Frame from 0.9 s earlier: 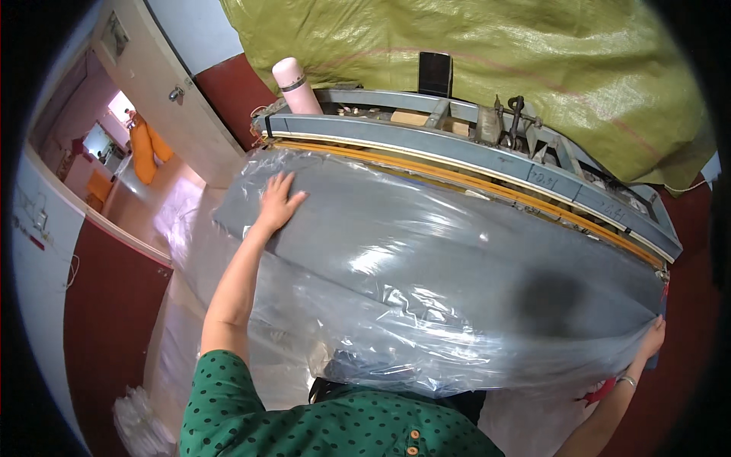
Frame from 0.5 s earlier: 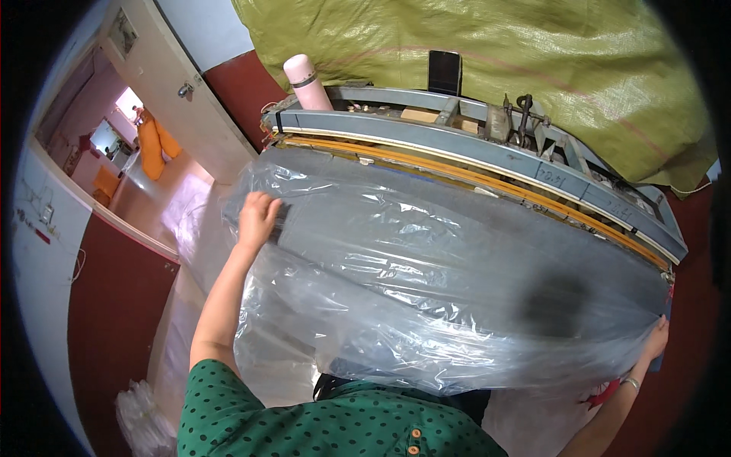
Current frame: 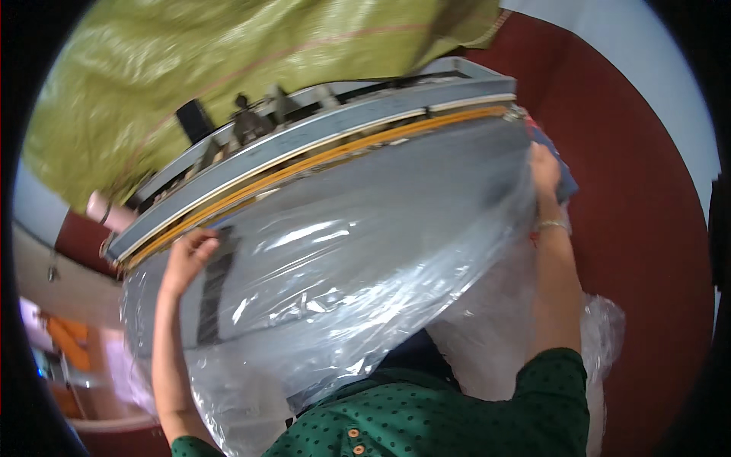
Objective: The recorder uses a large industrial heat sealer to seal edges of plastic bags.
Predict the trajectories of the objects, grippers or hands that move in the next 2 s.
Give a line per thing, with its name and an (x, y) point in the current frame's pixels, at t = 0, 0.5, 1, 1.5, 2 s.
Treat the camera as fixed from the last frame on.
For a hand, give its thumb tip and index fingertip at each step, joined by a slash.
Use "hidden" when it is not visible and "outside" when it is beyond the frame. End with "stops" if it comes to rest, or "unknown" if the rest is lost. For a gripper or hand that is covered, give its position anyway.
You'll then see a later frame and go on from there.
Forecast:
large clear plastic bag: (360, 280) (388, 272) (343, 298) (324, 295) (307, 297)
left hand: (215, 246)/(216, 236) (503, 242)/(495, 232) (298, 385)/(300, 373) (218, 331)/(203, 298) (197, 249)/(188, 247)
right hand: (536, 145)/(535, 151) (544, 150)/(543, 158) (545, 153)/(543, 155) (542, 149)/(544, 154) (551, 150)/(551, 153)

